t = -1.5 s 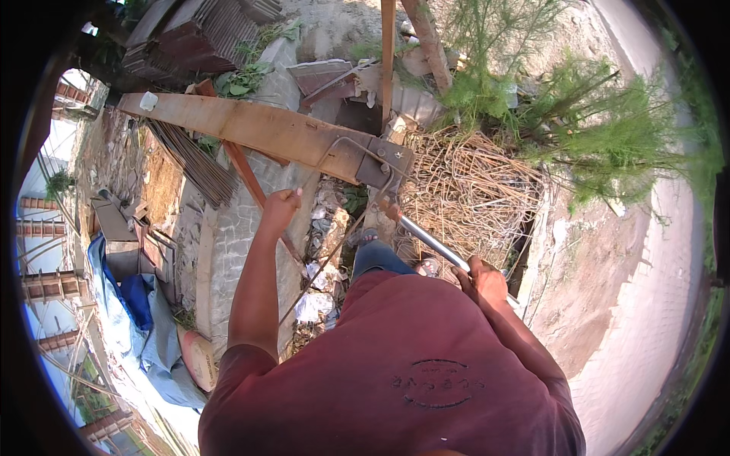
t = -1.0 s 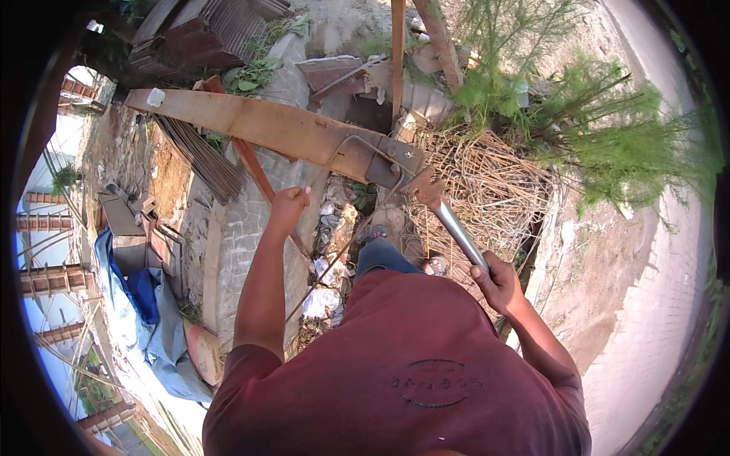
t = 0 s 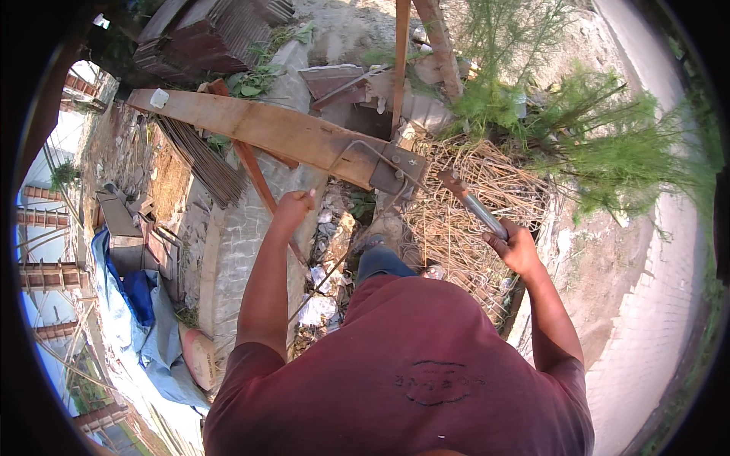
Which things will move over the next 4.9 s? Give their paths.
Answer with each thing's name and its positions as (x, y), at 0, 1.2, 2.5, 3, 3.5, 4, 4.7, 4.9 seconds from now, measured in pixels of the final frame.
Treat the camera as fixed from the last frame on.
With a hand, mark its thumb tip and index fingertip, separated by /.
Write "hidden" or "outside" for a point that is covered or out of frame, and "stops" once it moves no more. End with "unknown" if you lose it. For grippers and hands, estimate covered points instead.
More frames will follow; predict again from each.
steel rebar bending wrench: (479, 210) (486, 150) (442, 240) (464, 229) (444, 248) (476, 270) (435, 413) (456, 401)
bent rebar rod: (399, 173) (402, 167) (397, 157) (389, 145) (391, 143) (378, 169) (370, 293) (459, 244)
left hand: (315, 191)/(309, 209) (320, 193)/(314, 210) (323, 177)/(317, 194) (328, 172)/(323, 190) (334, 170)/(332, 186) (336, 202)/(333, 219) (373, 291)/(366, 289) (453, 255)/(448, 243)
right hand: (486, 236)/(501, 238) (523, 133)/(522, 128) (457, 281)/(470, 295) (484, 269)/(501, 276) (455, 288)/(465, 298) (473, 313)/(480, 321) (429, 418)/(425, 423) (447, 408)/(443, 417)

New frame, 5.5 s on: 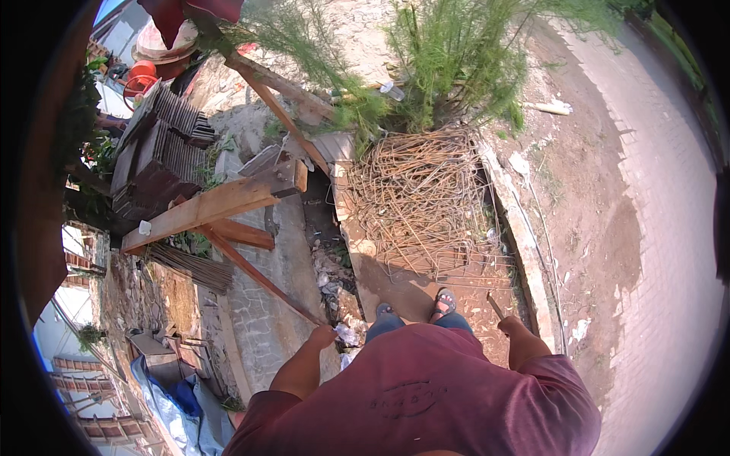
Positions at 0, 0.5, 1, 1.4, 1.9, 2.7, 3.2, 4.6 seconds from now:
steel rebar bending wrench: (500, 313) (302, 243) (252, 199) (235, 192) (207, 199) stops
left hand: (338, 334)/(332, 329) (365, 387)/(363, 387) (287, 347)/(290, 349) (313, 358)/(320, 360) (286, 343)/(293, 345) (312, 348)/(314, 348) (304, 341)/(311, 346) (250, 274)/(254, 276)
right hand: (501, 326)/(506, 329) (341, 257)/(351, 255) (278, 209)/(282, 206) (258, 185)/(260, 177) (223, 205)/(219, 189) (217, 216)/(211, 202) (219, 213)/(213, 200) (225, 208)/(214, 197)

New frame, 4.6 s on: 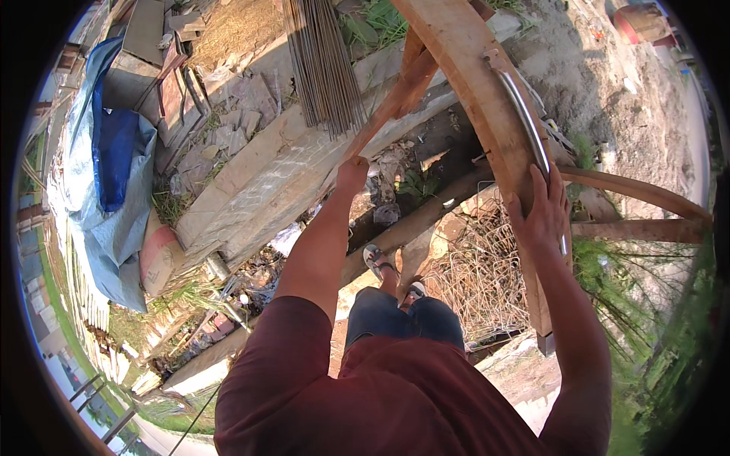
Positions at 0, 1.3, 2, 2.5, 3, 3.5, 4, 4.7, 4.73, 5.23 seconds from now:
straight rebar rod: (355, 123) (347, 125) (326, 246) (320, 248) (364, 236) (393, 236) (419, 222) (403, 237) (407, 240) (432, 212)
left hand: (367, 162)/(365, 162) (358, 174)/(363, 181) (344, 297)/(366, 303) (306, 286)/(333, 296) (327, 300)/(359, 300) (361, 300)/(392, 299) (414, 315)/(412, 273) (413, 316)/(408, 274) (417, 311)/(412, 271) (434, 291)/(429, 249)
right hand: (519, 198)/(537, 164) (513, 196)/(534, 166) (510, 185)/(532, 157) (508, 195)/(521, 174) unknown

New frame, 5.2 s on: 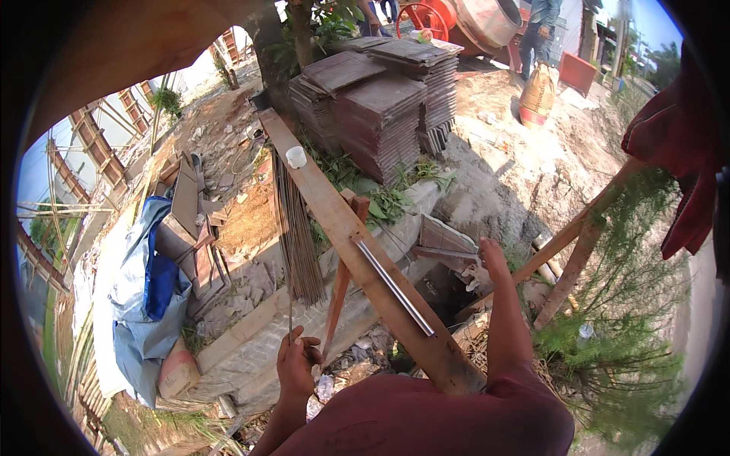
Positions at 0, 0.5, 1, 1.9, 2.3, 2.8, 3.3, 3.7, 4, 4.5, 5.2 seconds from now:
steel rebar bending wrench: (395, 287) (395, 287) (395, 287) (395, 287) (395, 287) (395, 287) (395, 287) (402, 272) (389, 296) (303, 366) (452, 435)
straight rebar rod: (291, 308) (281, 317) (283, 322) (288, 317) (303, 327) (314, 353) (291, 349) (284, 366) (280, 375) (256, 342) (377, 299)
left hand: (295, 341)/(301, 330) (292, 338)/(297, 332) (295, 345)/(299, 338) (302, 341)/(302, 334) (322, 347)/(324, 342) (311, 352)/(324, 347) (303, 382)/(309, 385) (295, 412)/(297, 411) (294, 421)/(297, 419) (287, 419)/(294, 419) (372, 450)/(368, 439)
right hand: (472, 265)/(475, 250) (449, 269)/(439, 262) (413, 302)/(404, 273) (414, 286)/(417, 266) (403, 312)/(408, 284) (404, 303)/(406, 283) (404, 302)/(410, 289) (417, 291)/(426, 280) (397, 317)/(406, 314) (290, 370)/(295, 370) (430, 434)/(433, 440)

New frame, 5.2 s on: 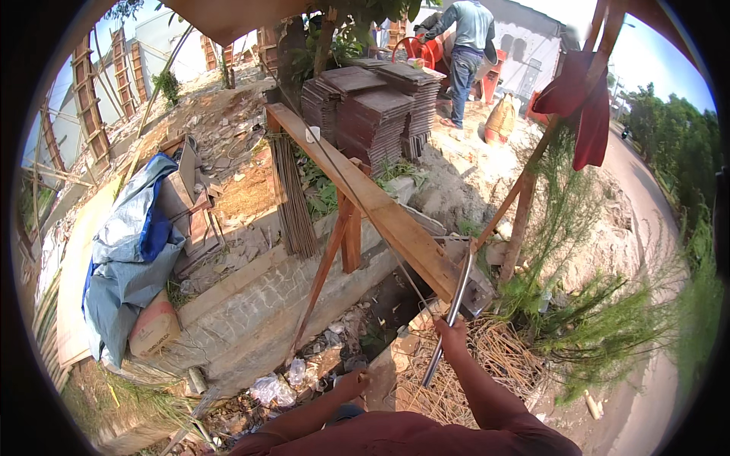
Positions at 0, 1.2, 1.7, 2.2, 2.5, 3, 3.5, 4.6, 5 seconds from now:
steel rebar bending wrench: (454, 310) (552, 353) (531, 347) (554, 397) (549, 386) (550, 382) (535, 324) (517, 328) (516, 339)
straight rebar rod: (376, 228) (416, 243) (408, 246) (424, 252) (423, 251) (428, 260) (429, 272) (429, 254) (436, 260)
left hand: (368, 384)/(362, 375) (405, 266)/(399, 252) (406, 245)/(399, 226) (413, 242)/(403, 224) (413, 241)/(402, 223) (415, 243)/(407, 230) (410, 242)/(400, 230) (420, 243)/(409, 224) (426, 247)/(411, 226)
right hand: (434, 318)/(437, 326) (530, 372)/(532, 381) (524, 369)/(528, 376) (549, 415)/(552, 423) (543, 403)/(546, 410) (542, 401)/(545, 408) (518, 350)/(521, 354) (508, 348)/(512, 356) (508, 355)/(513, 362)

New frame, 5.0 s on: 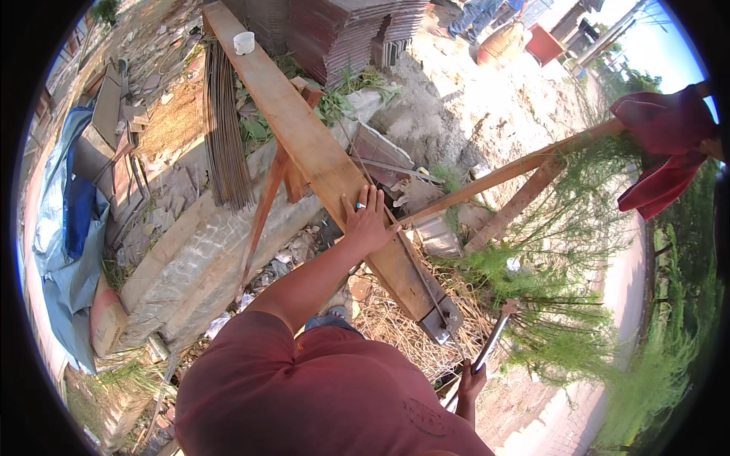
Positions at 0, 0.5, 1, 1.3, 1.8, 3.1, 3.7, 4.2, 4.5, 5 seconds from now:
steel rebar bending wrench: (482, 356) (476, 345) (498, 350) (513, 354) (471, 340) (460, 359) (504, 344) (492, 316) (492, 309) (486, 322)
straight rebar rod: (406, 250) (420, 279) (421, 287) (421, 293) (423, 289) (424, 292) (426, 294) stops
left hand: (395, 228)/(377, 193) (409, 248)/(388, 214) (401, 243)/(385, 211) (396, 241)/(381, 209) (406, 245)/(389, 212) (401, 242)/(388, 210) (401, 241)/(390, 211) (402, 243)/(393, 216) stops
right hand: (469, 362)/(473, 368) (462, 354)/(468, 360) (484, 370)/(488, 377) (497, 369)/(504, 378) (466, 362)/(472, 366) (461, 365)/(469, 366) (499, 357)/(507, 362) (487, 311)/(499, 313) (486, 303)/(497, 305) (485, 313)/(492, 317)

